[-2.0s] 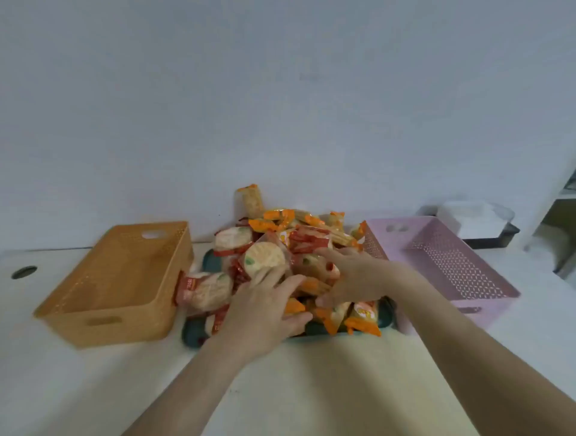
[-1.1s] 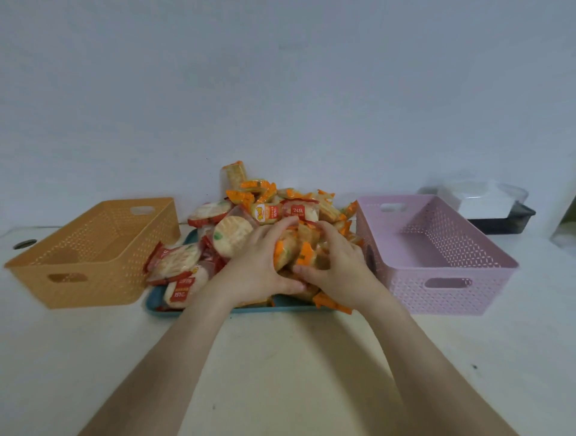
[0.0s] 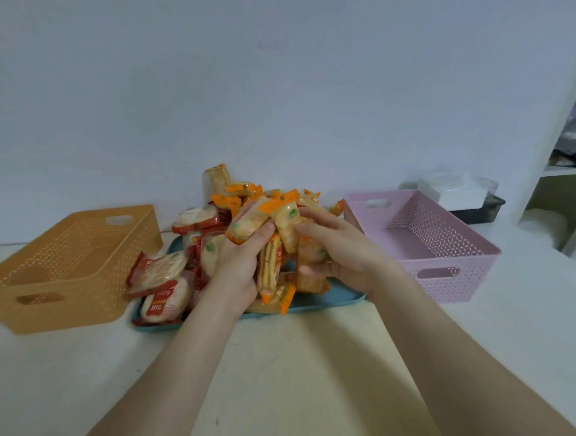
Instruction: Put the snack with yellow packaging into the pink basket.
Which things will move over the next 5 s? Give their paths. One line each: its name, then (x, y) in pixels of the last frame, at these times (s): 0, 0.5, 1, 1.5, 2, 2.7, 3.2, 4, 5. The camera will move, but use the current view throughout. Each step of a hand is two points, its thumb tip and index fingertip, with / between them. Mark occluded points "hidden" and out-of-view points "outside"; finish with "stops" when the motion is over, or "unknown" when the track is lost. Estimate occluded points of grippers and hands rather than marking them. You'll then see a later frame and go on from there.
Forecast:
bunch of yellow snack packets: (281, 241) (396, 166) (406, 246) stops
bunch of yellow snack packets: hidden hidden (324, 278) (295, 284) (299, 280) (294, 288) (283, 259) (354, 176) (394, 225)
bunch of red rice cracker packets: (214, 252) (214, 252) (214, 252) (214, 252) (214, 252) (214, 252) (214, 252) (214, 252) (253, 259)
left hand: (275, 223)/(264, 201) (429, 153)/(391, 124) (365, 196)/(382, 177) (294, 301)/(290, 264) (301, 267)/(283, 268) (300, 290)/(283, 271) (279, 241)/(281, 238) (381, 124)/(371, 136) (256, 297)/(220, 239)
right hand: (292, 225)/(291, 209) (429, 158)/(416, 153) (414, 188)/(397, 170) (303, 283)/(308, 251) (310, 249)/(323, 227) (300, 273)/(323, 233) (314, 243)/(310, 252) (394, 143)/(390, 121) (266, 268)/(294, 215)

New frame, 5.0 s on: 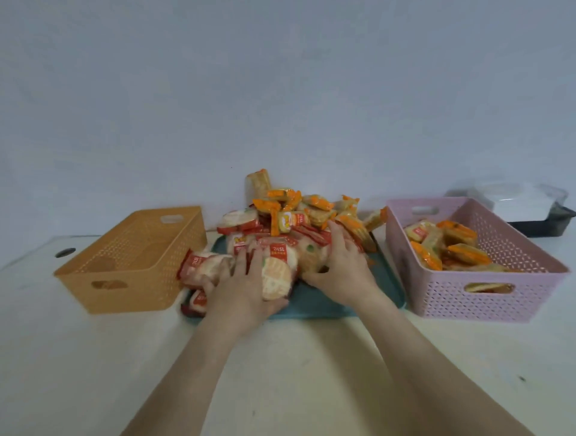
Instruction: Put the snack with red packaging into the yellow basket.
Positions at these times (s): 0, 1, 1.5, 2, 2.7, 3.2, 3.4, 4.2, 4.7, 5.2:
bunch of red rice cracker packets: (290, 263) (307, 264) (265, 241) (159, 237) (67, 303) (100, 307) stops
bunch of red rice cracker packets: hidden hidden hidden hidden (222, 267) (222, 267) (217, 267) (244, 258) (246, 237) (96, 185)
left hand: (291, 299)/(260, 241) (299, 277)/(294, 226) (252, 222)/(261, 213) (123, 256)/(117, 231) (66, 302)/(56, 243) (117, 343)/(116, 277) (123, 330)/(142, 280) (233, 258)/(223, 245) (245, 221)/(242, 219) (77, 166)/(79, 155)
right hand: (302, 272)/(331, 221) (342, 249)/(346, 247) (284, 230)/(279, 224) (168, 224)/(178, 214) (79, 301)/(75, 277) (140, 266)/(147, 233) (233, 268)/(240, 239) (261, 257)/(277, 260) (247, 217)/(242, 218) (80, 169)/(111, 162)

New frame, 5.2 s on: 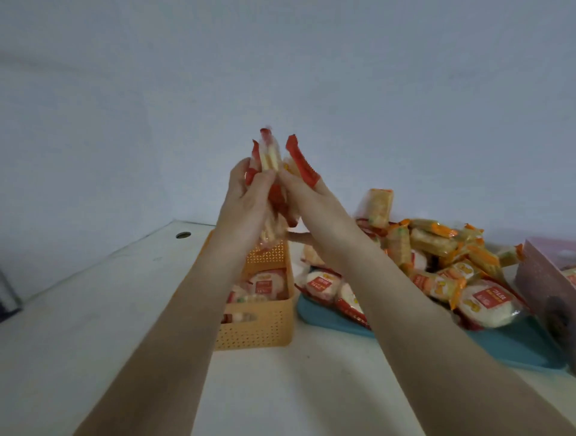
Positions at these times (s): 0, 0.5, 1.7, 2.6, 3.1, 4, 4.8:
bunch of red rice cracker packets: (277, 184) (241, 270) (241, 270) (241, 270) (241, 270) (241, 270) hidden
bunch of red rice cracker packets: (328, 288) (343, 252) (353, 255) (256, 247) stops
bunch of red rice cracker packets: hidden hidden (355, 236) (355, 236) (339, 247) (348, 234) (253, 273)
left hand: (270, 166)/(262, 156) (344, 243)/(346, 214) (362, 262)/(336, 232) (308, 254)/(316, 241) (352, 272)/(346, 243) (357, 231)/(352, 210) (253, 284)/(263, 259)
right hand: (275, 169)/(282, 165) (346, 277)/(350, 240) (408, 278)/(433, 280) (308, 260)/(301, 245) (350, 267)/(360, 235) (365, 255)/(366, 236) (260, 268)/(266, 274)

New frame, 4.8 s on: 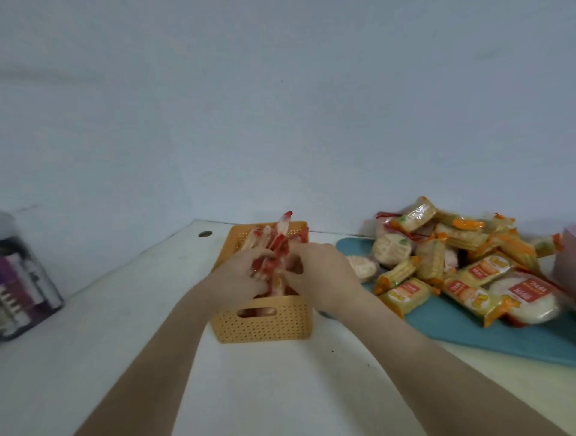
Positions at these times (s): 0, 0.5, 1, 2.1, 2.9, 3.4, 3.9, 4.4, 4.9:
bunch of red rice cracker packets: (275, 270) (262, 272) (262, 272) hidden hidden hidden hidden hidden hidden
yellow plastic basket: (263, 286) (262, 273) (433, 295) (541, 339) outside stops
red rice cracker packet: hidden hidden hidden (453, 289) (486, 292) (497, 339) (508, 363) (501, 372) (501, 372)
red rice cracker packet: hidden hidden hidden hidden hidden hidden hidden (526, 341) (572, 377)
red rice cracker packet: hidden hidden hidden hidden hidden hidden hidden (524, 286) (505, 286)
left hand: (275, 280)/(284, 255) (217, 261)/(225, 256) (354, 273)/(361, 240) (469, 292)/(442, 259) (456, 275)/(489, 257) (470, 315)/(514, 308) (523, 338)/(518, 350) (457, 309)/(498, 291) (520, 346)/(507, 346)
right hand: (282, 264)/(288, 270) (308, 267)/(303, 275) (485, 286)/(503, 233) (551, 349)/(524, 351) (549, 311)/(542, 304) (566, 311)/(552, 311) outside/(573, 329) outside/(548, 340) (534, 318)/(524, 326)

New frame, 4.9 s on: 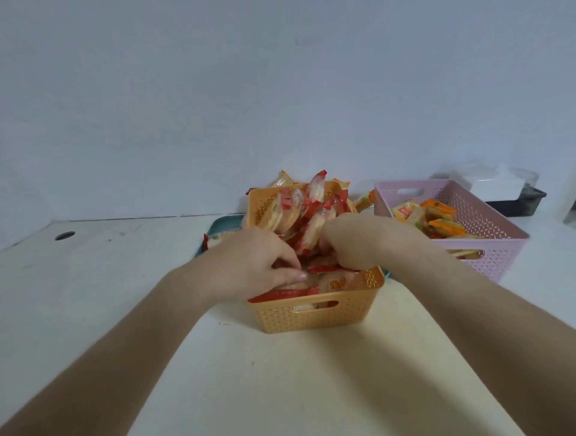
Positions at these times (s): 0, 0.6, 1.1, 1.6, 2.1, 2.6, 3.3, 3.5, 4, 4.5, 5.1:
red rice cracker packet: (315, 232) (320, 251) (328, 261) (312, 271) (340, 274) stops
red rice cracker packet: hidden hidden hidden (324, 230) (328, 216) (329, 219) (318, 268) (316, 271) (332, 267) stops
red rice cracker packet: hidden hidden hidden hidden hidden (295, 209) (295, 209) (295, 209) (295, 209) (296, 212) (279, 233)
red rice cracker packet: hidden hidden hidden hidden hidden hidden (329, 226) (329, 226) (325, 231) (327, 229) (326, 239)
left hand: (306, 273)/(303, 276) (302, 250)/(311, 235) (297, 267)/(308, 264) (291, 257)/(295, 252) (302, 258)/(291, 278) (334, 264)/(339, 267) (317, 252)/(302, 262) (319, 270)/(314, 265) (291, 220)/(301, 222) (305, 207)/(297, 195) (284, 222)/(296, 211)
right hand: (331, 252)/(330, 260) (319, 245)/(306, 246) (313, 248)/(304, 248) (297, 262)/(316, 276) (304, 230)/(324, 216) (346, 206)/(321, 191) (319, 254)/(317, 250) (320, 260)/(303, 255) (325, 234)/(321, 220) (320, 223)/(333, 200) (333, 223)/(314, 203)

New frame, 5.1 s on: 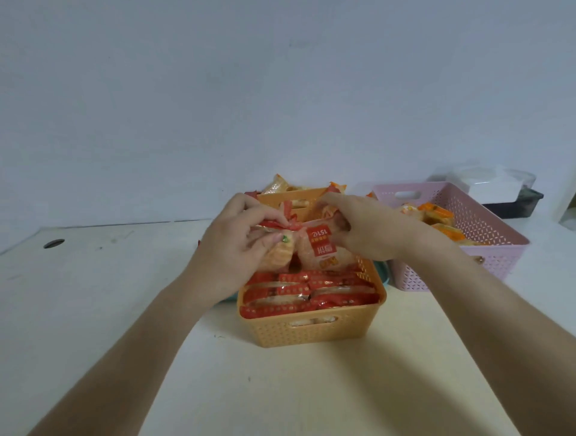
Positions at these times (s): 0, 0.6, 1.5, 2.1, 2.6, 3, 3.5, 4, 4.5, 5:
red rice cracker packet: (275, 245) (282, 257) (285, 275) (276, 282) stops
red rice cracker packet: (324, 247) (326, 260) (318, 275) (333, 269) stops
red rice cracker packet: hidden (291, 235) (291, 235) (285, 244) (273, 253) (279, 266) stops
red rice cracker packet: (260, 221) (260, 221) (260, 221) (248, 217) (253, 187) (287, 206) (318, 222) (326, 246) (330, 250) (330, 250)
red rice cracker packet: (335, 202) (335, 202) (335, 202) (335, 202) (335, 202) (335, 202) (335, 202) (342, 200) (322, 225) (329, 240)
left hand: (280, 232)/(292, 220) (299, 249)/(303, 233) (298, 254)/(295, 264) (278, 229)/(268, 195) (250, 186)/(246, 150) (279, 201)/(295, 178) (287, 217)/(303, 221) (309, 240)/(313, 239) (312, 224)/(321, 216) (308, 219)/(317, 209)
right hand: (330, 231)/(311, 210) (337, 249)/(330, 255) (309, 258)/(316, 273) (305, 237)/(306, 214) (278, 241)/(268, 239) (298, 210)/(294, 168) (326, 219)/(325, 219) (337, 248)/(328, 254) (321, 238)/(326, 244) (328, 221)/(319, 212)

